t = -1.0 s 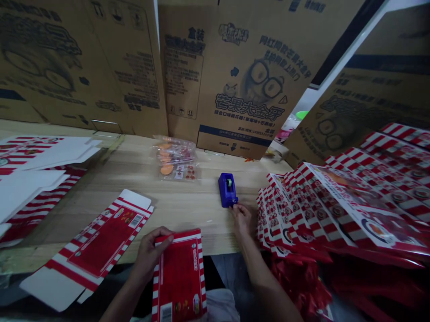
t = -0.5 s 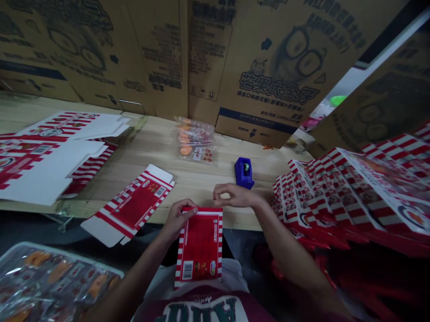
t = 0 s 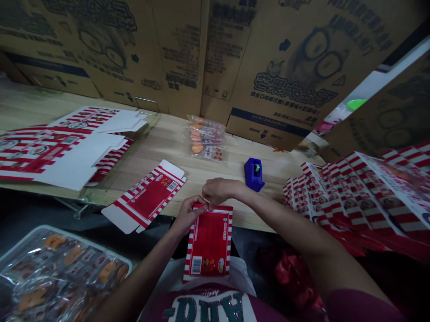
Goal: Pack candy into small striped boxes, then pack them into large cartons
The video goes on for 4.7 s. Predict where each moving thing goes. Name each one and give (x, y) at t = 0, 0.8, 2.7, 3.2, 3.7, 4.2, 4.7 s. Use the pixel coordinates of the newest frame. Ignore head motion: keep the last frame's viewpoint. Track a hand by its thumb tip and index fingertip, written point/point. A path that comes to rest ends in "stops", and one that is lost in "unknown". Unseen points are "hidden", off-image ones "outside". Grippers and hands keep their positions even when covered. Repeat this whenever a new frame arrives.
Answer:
small red striped box with white flaps: (149, 197) (149, 197) (163, 197) (181, 204) (182, 202) (194, 184) (205, 195)
left hand: (209, 208)/(207, 208) (210, 212)/(206, 208) (182, 202)/(166, 183) (199, 217)/(185, 188) (192, 220)/(188, 185) (200, 198)/(182, 166) (193, 187)/(192, 188)
right hand: (210, 208)/(211, 203) (208, 206)/(217, 208) (302, 219)/(305, 210) (190, 188)/(194, 187) (195, 183)/(200, 185) (199, 199)/(201, 181) (217, 185)/(213, 183)

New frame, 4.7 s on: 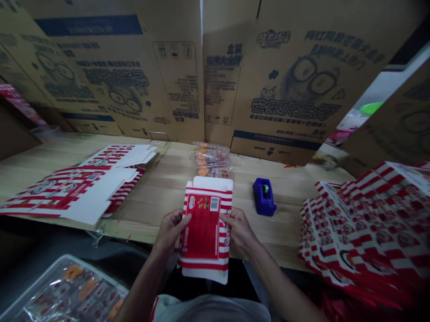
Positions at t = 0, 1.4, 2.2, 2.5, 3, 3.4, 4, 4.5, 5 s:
small red striped box with white flaps: (206, 228) (214, 260) (216, 265) (217, 264) (218, 268) (216, 268) (212, 258) (189, 259) (186, 266)
left hand: (194, 218)/(194, 218) (202, 227)/(201, 217) (204, 225)/(206, 229) (202, 223)/(204, 226) (206, 232)/(207, 229) (204, 233)/(204, 232) (201, 222)/(200, 219) (205, 215)/(204, 216) (209, 228)/(209, 227)
right hand: (219, 214)/(216, 211) (228, 224)/(226, 218) (229, 223)/(227, 228) (226, 224)/(226, 221) (230, 232)/(231, 234) (241, 225)/(240, 220) (274, 204)/(269, 206) (266, 215)/(262, 219) (210, 237)/(218, 239)

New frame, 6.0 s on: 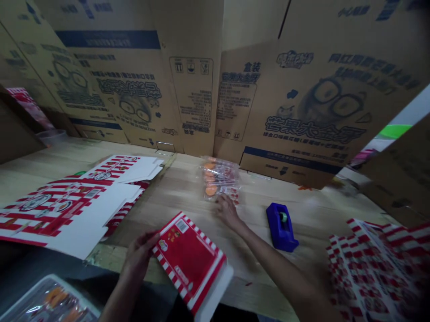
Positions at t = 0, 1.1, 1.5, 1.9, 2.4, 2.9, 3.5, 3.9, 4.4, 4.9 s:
small red striped box with white flaps: (190, 262) (168, 253) (170, 252) (174, 254) (177, 254) (178, 256) (179, 258) (182, 259) (181, 258) (198, 259)
clear candy packet: (222, 192) (225, 214) (238, 242) (244, 243) (240, 261) (238, 256) (239, 263) (239, 257) (239, 257) hidden
left hand: (161, 235)/(158, 233) (173, 281)/(179, 234) (180, 271)/(178, 231) (183, 274)/(184, 233) (189, 278)/(191, 235) (189, 281)/(192, 237) (190, 284)/(194, 237) (192, 286)/(196, 238) (191, 288)/(196, 239) (209, 285)/(211, 238)
right hand: (217, 210)/(214, 206) (223, 196)/(221, 197) (235, 214)/(227, 206) (244, 214)/(235, 204) (225, 237)/(211, 234) (218, 234)/(213, 235) (217, 238)/(212, 245) (214, 233)/(212, 234) (252, 241)/(254, 231) (227, 245)/(226, 241)

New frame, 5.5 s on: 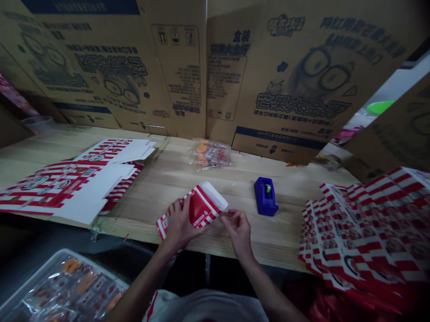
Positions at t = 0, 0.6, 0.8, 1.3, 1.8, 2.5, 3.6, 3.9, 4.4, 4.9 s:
small red striped box with white flaps: (191, 213) (217, 258) (217, 268) (218, 272) (218, 274) (220, 274) (218, 276) (218, 276) (211, 266) (199, 275)
left hand: (206, 228)/(192, 198) (204, 237)/(196, 213) (207, 246)/(206, 229) (205, 233)/(202, 237) (208, 234)/(209, 241) (212, 231)/(208, 237) (211, 236)/(211, 237) (212, 235)/(211, 237) (216, 225)/(213, 226) (220, 237)/(220, 235)
right hand: (222, 217)/(231, 219) (229, 227)/(228, 215) (226, 232)/(226, 226) (231, 229)/(232, 225) (227, 235)/(225, 235) (230, 230)/(234, 236) (273, 202)/(270, 204) (275, 212)/(272, 214) (258, 217)/(257, 221) (223, 241)/(229, 242)

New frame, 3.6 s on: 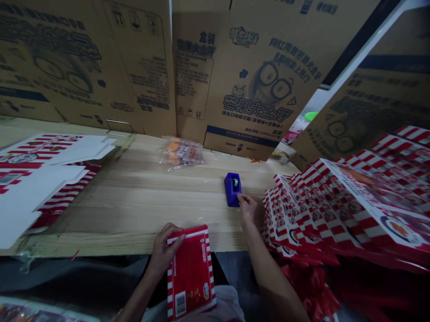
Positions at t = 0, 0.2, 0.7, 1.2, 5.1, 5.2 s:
small red striped box with white flaps: (190, 271) (190, 271) (182, 263) (170, 275) hidden hidden
large red and white striped carton: (39, 174) (39, 174) (39, 174) (39, 174) outside outside
left hand: (182, 234)/(183, 234) (184, 232)/(183, 234) (187, 222)/(184, 223) (191, 233)/(192, 231) (54, 201)/(40, 204) (49, 203)/(40, 209)
right hand: (240, 194)/(238, 196) (242, 203)/(239, 205) (227, 208)/(227, 213) (195, 236)/(200, 236) unknown

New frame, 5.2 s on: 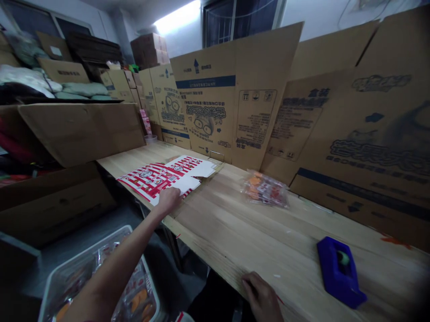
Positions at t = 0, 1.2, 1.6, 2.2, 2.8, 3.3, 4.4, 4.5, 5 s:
large red and white striped carton: (168, 176) (179, 188) (222, 248) outside hidden outside (284, 316) (282, 311) (283, 307)
left hand: (182, 195)/(177, 196) (180, 184)/(176, 181) (204, 202)/(198, 193) (264, 290)/(253, 266) (221, 217)/(222, 208) (250, 250)/(241, 253) (226, 245)/(221, 220) (230, 246)/(224, 220) (240, 246)/(235, 215)
right hand: (244, 281)/(240, 286) (212, 208)/(211, 204) (287, 251)/(281, 241) unknown

